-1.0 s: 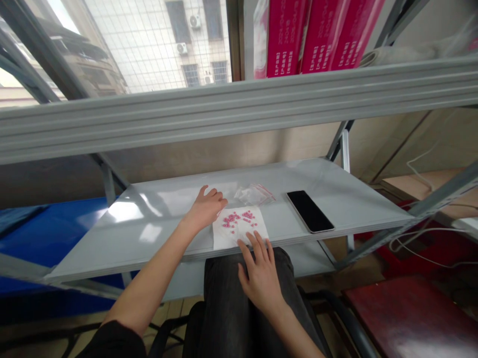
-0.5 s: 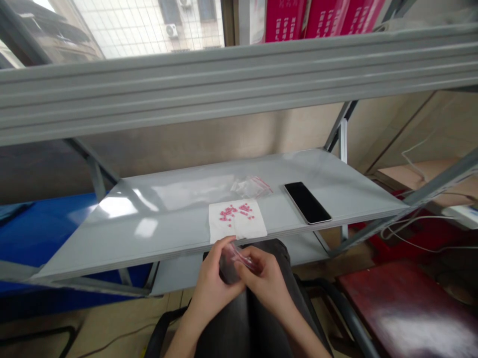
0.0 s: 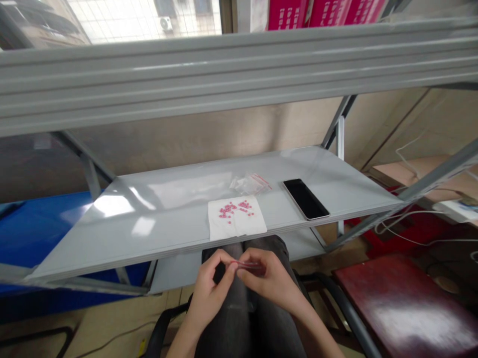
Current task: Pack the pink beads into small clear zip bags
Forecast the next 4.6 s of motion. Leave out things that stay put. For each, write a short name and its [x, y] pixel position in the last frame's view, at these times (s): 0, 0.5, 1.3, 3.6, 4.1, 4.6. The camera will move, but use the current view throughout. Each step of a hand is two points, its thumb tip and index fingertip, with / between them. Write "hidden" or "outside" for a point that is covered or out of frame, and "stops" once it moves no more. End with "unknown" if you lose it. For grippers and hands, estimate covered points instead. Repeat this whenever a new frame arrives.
small clear zip bag: [243, 266] [237, 274] [233, 275] hidden hidden hidden
left hand: [235, 262]/[235, 271] [229, 265]/[230, 275] [225, 276]/[231, 282] [147, 313]/[147, 303] unknown
right hand: [237, 273]/[239, 274] [243, 268]/[239, 272] [241, 269]/[231, 276] [310, 258]/[305, 256] [308, 260]/[304, 262] [307, 262]/[305, 263]

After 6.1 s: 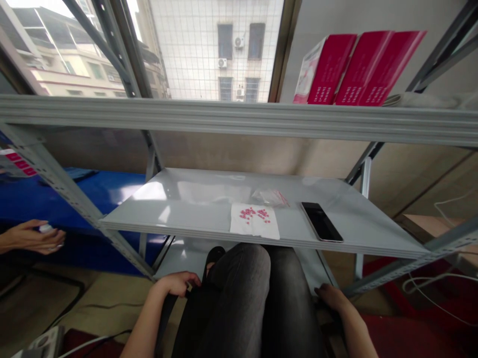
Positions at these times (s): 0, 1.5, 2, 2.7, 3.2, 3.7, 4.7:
small clear zip bag: hidden hidden hidden [269, 197] [246, 216] [241, 228] [246, 239]

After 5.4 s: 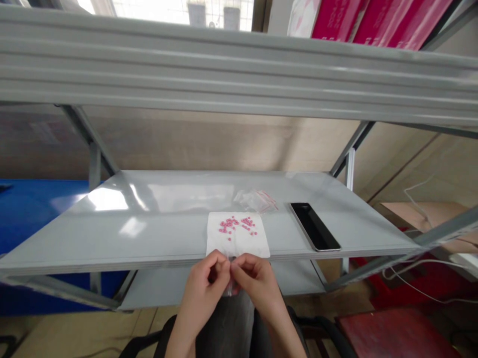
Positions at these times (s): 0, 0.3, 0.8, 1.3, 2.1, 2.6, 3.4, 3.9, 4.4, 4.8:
small clear zip bag: [231, 275] [232, 270] [233, 278] [234, 279] [227, 283] [225, 283] [226, 286] [225, 283] [219, 269] [221, 264]
left hand: [230, 263]/[224, 279] [224, 267]/[220, 283] [241, 289]/[245, 253] [241, 291]/[242, 257] [240, 291]/[238, 263] [244, 291]/[240, 261] [231, 306]/[237, 260] [239, 305]/[239, 262] [231, 276]/[229, 253] [234, 276]/[228, 247]
right hand: [227, 264]/[230, 274] [236, 268]/[239, 278] [238, 268]/[245, 281] [241, 268]/[247, 269] [244, 265]/[228, 280] [235, 285]/[225, 290] [243, 285]/[234, 294] [241, 295]/[232, 301] [252, 250]/[244, 247] [233, 239]/[230, 240]

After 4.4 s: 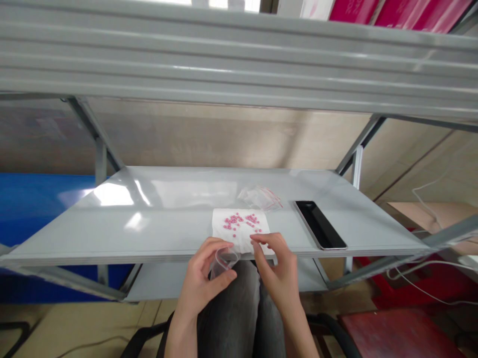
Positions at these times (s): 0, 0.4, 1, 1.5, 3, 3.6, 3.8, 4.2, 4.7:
small clear zip bag: [223, 265] [225, 260] [221, 261] [222, 261] [221, 262] [222, 261] [222, 260] [222, 260] [231, 275]
pink bead: [235, 236] [234, 234] [225, 247] hidden hidden hidden hidden hidden hidden
left hand: [235, 272]/[233, 250] [238, 272]/[231, 244] [236, 265]/[230, 241] [235, 265]/[230, 242] [235, 263]/[231, 243] [236, 264]/[232, 242] [236, 265]/[232, 242] [236, 263]/[232, 243] [225, 259]/[220, 257]
right hand: [256, 246]/[248, 243] [236, 236]/[233, 237] [233, 247]/[227, 246] [261, 227]/[260, 231] [231, 250]/[226, 246] [238, 228]/[235, 229] [238, 229]/[234, 229] [230, 258]/[228, 256] [244, 263]/[245, 263]

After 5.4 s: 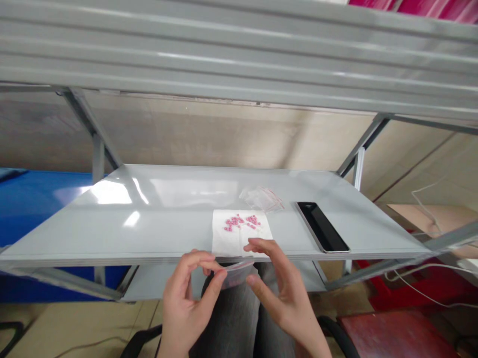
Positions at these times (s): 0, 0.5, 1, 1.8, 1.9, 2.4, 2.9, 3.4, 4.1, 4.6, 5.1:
small clear zip bag: [236, 274] [236, 295] [227, 297] [218, 319] [220, 321] [226, 326] [181, 261] [183, 229] stops
small clear zip bag: hidden hidden hidden hidden hidden hidden hidden hidden [267, 201] [221, 251] [218, 273]
left hand: [219, 270]/[213, 260] [227, 286]/[227, 272] [207, 291]/[202, 280] [201, 309]/[207, 292] [208, 315]/[215, 300] [221, 312]/[225, 326] [167, 245]/[172, 252] [182, 216]/[186, 213] [241, 257]/[242, 241] [216, 268]/[212, 239] [209, 265]/[201, 243]
right hand: [251, 274]/[252, 245] [239, 287]/[240, 297] [242, 291]/[241, 297] [237, 305]/[233, 311] [236, 306]/[232, 315] [237, 313]/[233, 322] [196, 245]/[193, 250] [226, 205]/[220, 203] [272, 200]/[264, 199] [217, 292]/[203, 292] [224, 262]/[226, 265]

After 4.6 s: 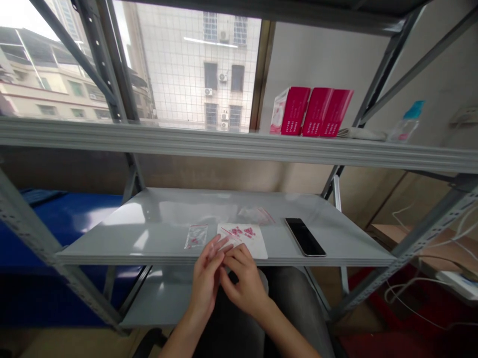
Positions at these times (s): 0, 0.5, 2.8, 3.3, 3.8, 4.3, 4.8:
small clear zip bag: [226, 242] [224, 258] hidden hidden [280, 227] [224, 213] [226, 224]
left hand: [224, 250]/[220, 237] [218, 251]/[211, 241] unknown
right hand: [224, 267]/[215, 266] [228, 249]/[229, 255] unknown

